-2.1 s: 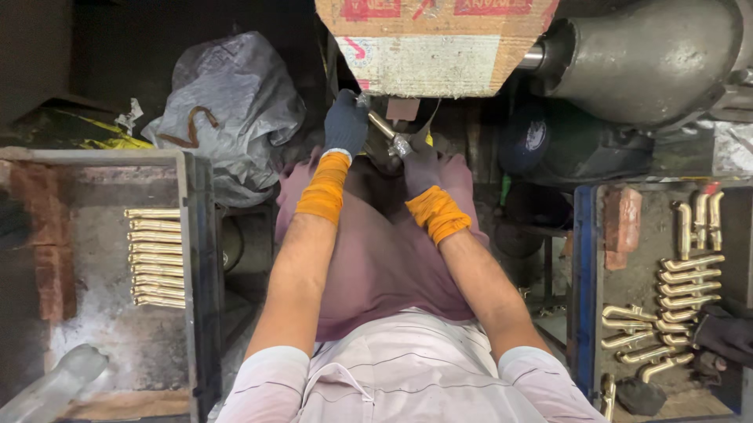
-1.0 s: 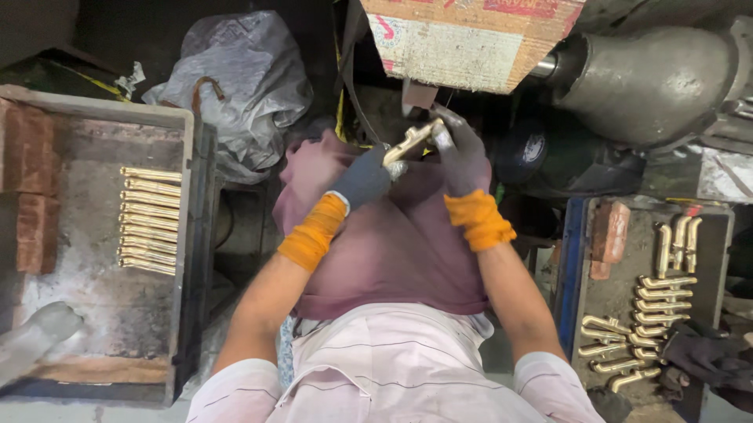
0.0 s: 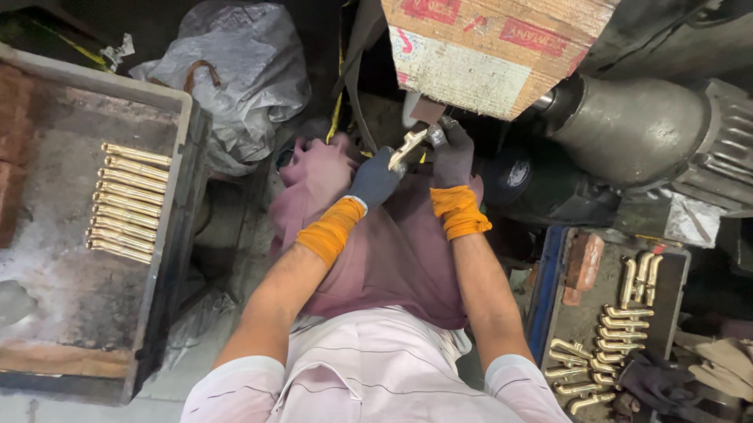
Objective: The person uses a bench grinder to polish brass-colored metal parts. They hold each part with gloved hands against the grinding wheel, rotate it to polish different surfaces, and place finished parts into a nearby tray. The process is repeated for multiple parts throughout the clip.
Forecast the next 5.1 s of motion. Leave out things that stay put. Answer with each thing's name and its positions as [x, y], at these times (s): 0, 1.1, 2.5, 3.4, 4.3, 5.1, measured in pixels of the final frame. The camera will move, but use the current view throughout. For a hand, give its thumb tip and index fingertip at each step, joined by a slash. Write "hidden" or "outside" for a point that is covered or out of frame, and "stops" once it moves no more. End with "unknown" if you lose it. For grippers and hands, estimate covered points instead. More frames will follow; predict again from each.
curved brass spout: [409, 145] [395, 131] [403, 136] [398, 135] [399, 133] [394, 141]
left hand: [403, 164]/[392, 159] [375, 110]/[374, 125] [386, 140]/[385, 124] [384, 122]/[375, 124] [384, 117]/[376, 121] [378, 132]/[377, 132]
right hand: [434, 130]/[434, 120] [422, 139]/[422, 130] [429, 136]/[428, 129] [414, 140]/[408, 133] [415, 138]/[410, 131] [421, 152]/[414, 149]

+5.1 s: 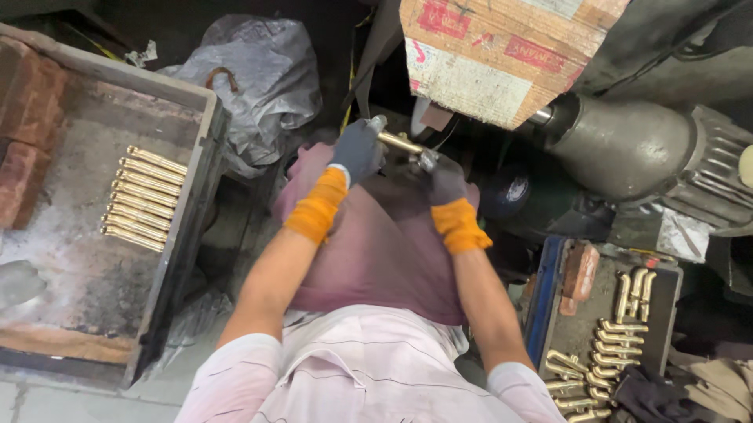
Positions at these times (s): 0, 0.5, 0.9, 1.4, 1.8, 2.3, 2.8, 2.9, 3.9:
curved brass spout: [400, 143] [423, 194] [428, 199] [428, 202] [429, 202] [448, 196] [446, 205] [447, 205] [442, 216]
left hand: [386, 133]/[384, 135] [420, 152]/[425, 155] [431, 151]/[443, 154] [445, 148]/[457, 157] [442, 148]/[455, 156] [420, 171]/[432, 161] [425, 199]/[435, 176] [425, 202]/[435, 176] [425, 219]/[436, 185]
right hand: [426, 155]/[419, 152] [433, 232]/[424, 220] [419, 243]/[423, 229] [406, 246]/[420, 232] [411, 246]/[431, 235] [484, 226]/[460, 219] [491, 233]/[466, 224] [492, 233]/[467, 224] [477, 238]/[486, 217]

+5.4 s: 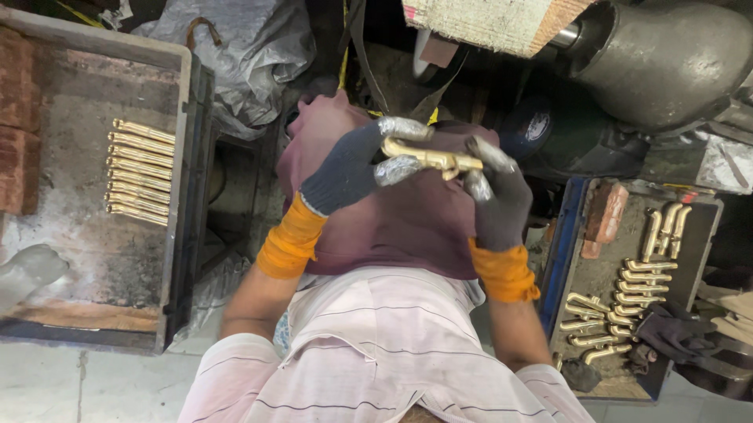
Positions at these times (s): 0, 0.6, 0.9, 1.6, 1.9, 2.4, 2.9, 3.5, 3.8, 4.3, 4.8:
curved brass spout: [433, 157] [412, 81] [416, 84] [407, 82] [407, 92] [407, 133] [292, 110] [140, 77] [154, 83] [128, 65] [128, 65]
left hand: [410, 167]/[419, 134] [405, 92]/[404, 70] [399, 87]/[396, 68] [390, 76]/[384, 76] [380, 75]/[382, 83] [387, 139]/[389, 113] [295, 108]/[280, 83] [146, 68]/[136, 76] [151, 79]/[142, 80] [91, 68]/[78, 52] [238, 67]/[239, 51]
right hand: [471, 172]/[478, 145] [437, 93]/[432, 71] [435, 94]/[431, 80] [436, 88]/[429, 82] [433, 100]/[428, 88] [443, 151]/[446, 124] [440, 157]/[441, 140] [447, 162]/[448, 142] [446, 170]/[450, 151] [470, 164]/[464, 137] [583, 192]/[481, 135]

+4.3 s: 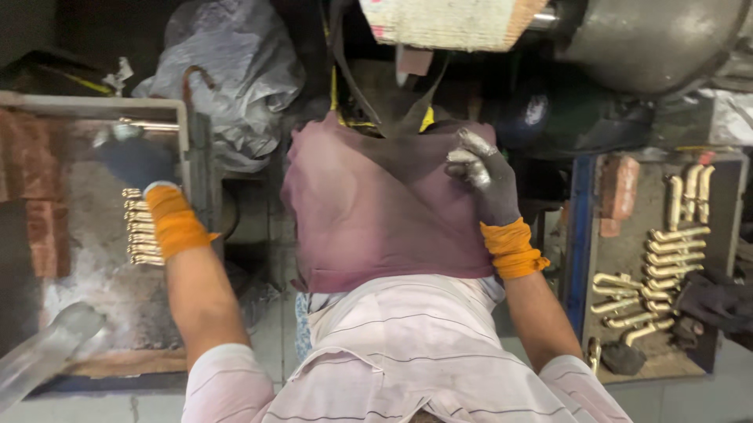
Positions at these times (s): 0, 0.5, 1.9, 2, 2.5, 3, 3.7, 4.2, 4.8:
curved brass spout: [616, 280] [616, 280] hidden hidden [577, 238] [617, 241] [431, 161] [388, 116] [400, 91]
reddish-brown polishing compound bar: [624, 188] [624, 188] [624, 188] [624, 188] [624, 188] [624, 188] [624, 188] [616, 152] [464, 124]
left hand: [119, 128]/[107, 116] [239, 107]/[239, 92] [322, 147]/[317, 134] [321, 148]/[318, 133] [319, 147]/[316, 130] [323, 137]/[322, 122] [373, 138]/[372, 129] [353, 106]/[350, 102] [378, 75]/[372, 80]
right hand: [472, 162]/[465, 136] [591, 174]/[477, 132] [566, 264]/[582, 272] [568, 260]/[589, 268] [561, 244]/[572, 248] [601, 250]/[595, 248] [431, 175]/[428, 148] [598, 163]/[621, 161] [443, 140]/[455, 109]

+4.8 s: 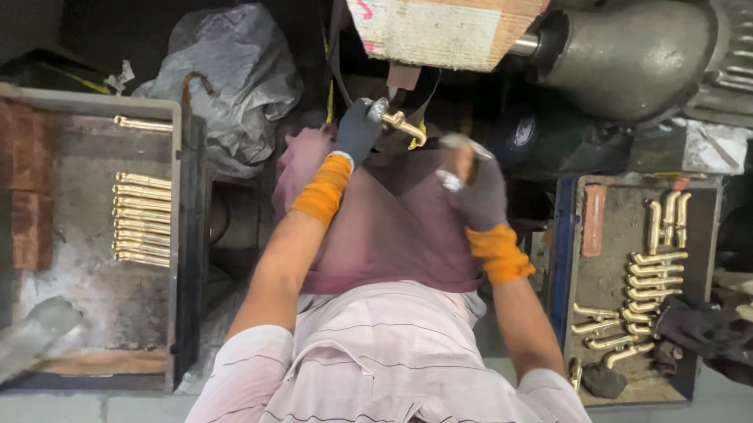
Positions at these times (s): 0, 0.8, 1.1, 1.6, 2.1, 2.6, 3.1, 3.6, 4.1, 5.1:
curved brass spout: [402, 125] [387, 113] [404, 127] [411, 146] [419, 153] [436, 129] [415, 114] stops
reddish-brown polishing compound bar: [464, 162] [398, 125] [468, 141] [604, 196] [608, 209] stops
left hand: [382, 106]/[375, 110] [378, 104]/[374, 108] [375, 122]/[366, 105] [384, 140]/[380, 122] [389, 142]/[388, 126] [392, 132]/[393, 118] [389, 103]/[391, 104] [393, 106]/[390, 109] [394, 101]/[394, 96] [389, 101]/[388, 102]
right hand: [442, 174]/[455, 146] [391, 142]/[414, 111] [450, 152]/[476, 121] [583, 199]/[622, 192] [550, 175]/[567, 159] [450, 148]/[449, 128] [438, 126]/[431, 119] [435, 120]/[428, 122] [432, 126]/[432, 103] [428, 122]/[423, 108]

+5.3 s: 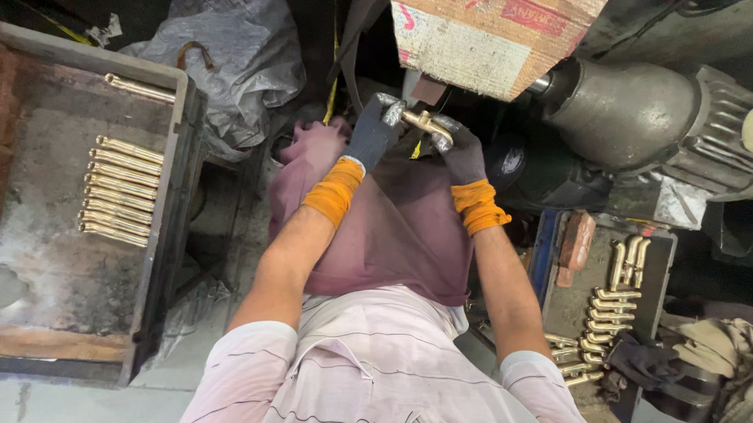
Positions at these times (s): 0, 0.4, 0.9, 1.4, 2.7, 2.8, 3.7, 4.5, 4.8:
curved brass spout: [422, 122] [416, 120] [417, 125] [428, 124] [410, 131] [408, 132] [410, 130] [406, 121] [404, 112]
left hand: [399, 108]/[397, 107] [399, 107]/[394, 113] [398, 120]/[392, 116] [407, 116]/[404, 113] [394, 104]/[389, 110] [393, 105]/[391, 106] [405, 102]/[408, 93] [394, 95]/[391, 92] [394, 88]/[390, 86]
right hand: [433, 135]/[434, 117] [435, 130]/[432, 123] [441, 136]/[434, 131] [436, 134]/[434, 123] [432, 131]/[417, 146] [424, 144]/[408, 154] [398, 151]/[399, 141] [414, 134]/[404, 138] [414, 129]/[401, 131]

